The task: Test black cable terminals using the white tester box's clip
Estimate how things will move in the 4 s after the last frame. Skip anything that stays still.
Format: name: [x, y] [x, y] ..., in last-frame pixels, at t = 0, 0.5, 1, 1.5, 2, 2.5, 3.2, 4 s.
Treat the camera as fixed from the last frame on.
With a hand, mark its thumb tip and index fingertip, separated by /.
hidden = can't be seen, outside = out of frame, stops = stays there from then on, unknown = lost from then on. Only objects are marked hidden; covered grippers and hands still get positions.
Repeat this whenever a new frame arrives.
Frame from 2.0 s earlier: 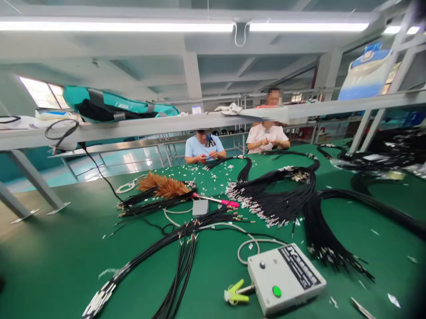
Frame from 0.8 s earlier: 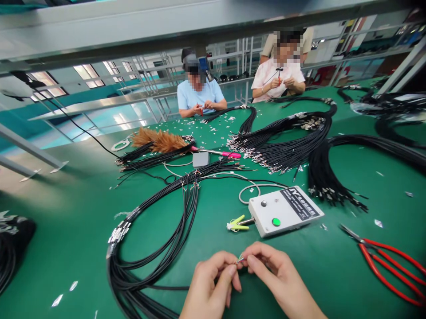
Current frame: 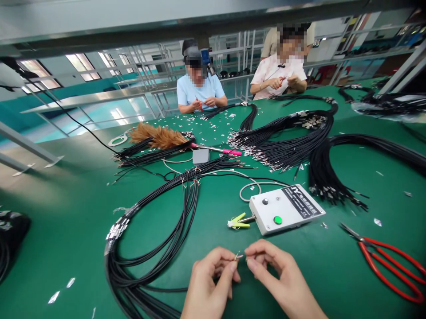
black cable with stripped wire ends: [165, 290] [164, 291] [165, 287] [164, 289] [164, 289] [164, 291] [163, 284] [165, 280]
left hand: [241, 259]/[240, 268] [239, 260]/[236, 269] [236, 257]/[232, 265] [233, 260]/[228, 247] [231, 251]/[229, 255] [230, 250]/[227, 261] [229, 222]/[222, 230] [230, 221]/[225, 227]
right hand: [246, 259]/[244, 258] [236, 253]/[237, 262] [232, 261]/[235, 267] [229, 256]/[232, 269] [232, 254]/[236, 271] [233, 263]/[235, 264] [242, 218]/[245, 224] [246, 225]/[245, 216]

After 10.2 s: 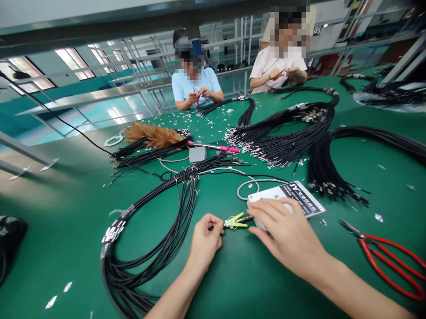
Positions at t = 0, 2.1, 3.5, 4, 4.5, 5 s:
black cable with stripped wire ends: [152, 297] [181, 248] stops
black cable with stripped wire ends: hidden hidden hidden [247, 274] [246, 271] [179, 318]
left hand: [226, 219]/[221, 226] outside unknown
right hand: [252, 225]/[248, 215] [273, 277]/[265, 273] unknown

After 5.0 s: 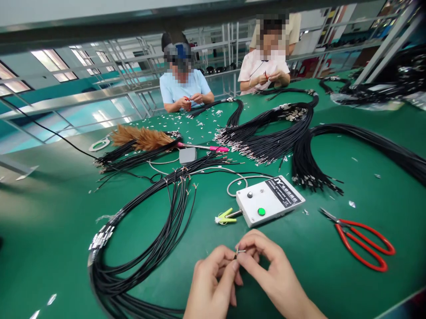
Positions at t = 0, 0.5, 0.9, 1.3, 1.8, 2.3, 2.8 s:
black cable with stripped wire ends: [170, 311] [169, 313] [165, 315] [159, 314] [195, 283] [190, 288] [197, 279]
left hand: [242, 255]/[241, 273] [240, 255]/[238, 250] [235, 245]/[229, 260] [230, 243]/[224, 257] [210, 220]/[206, 228] [215, 218]/[211, 226] [217, 217]/[212, 226]
right hand: [239, 253]/[239, 255] [233, 251]/[237, 266] [242, 250]/[240, 263] [234, 247]/[239, 260] [230, 219]/[233, 220] [231, 216]/[232, 219] [276, 229]/[267, 225]

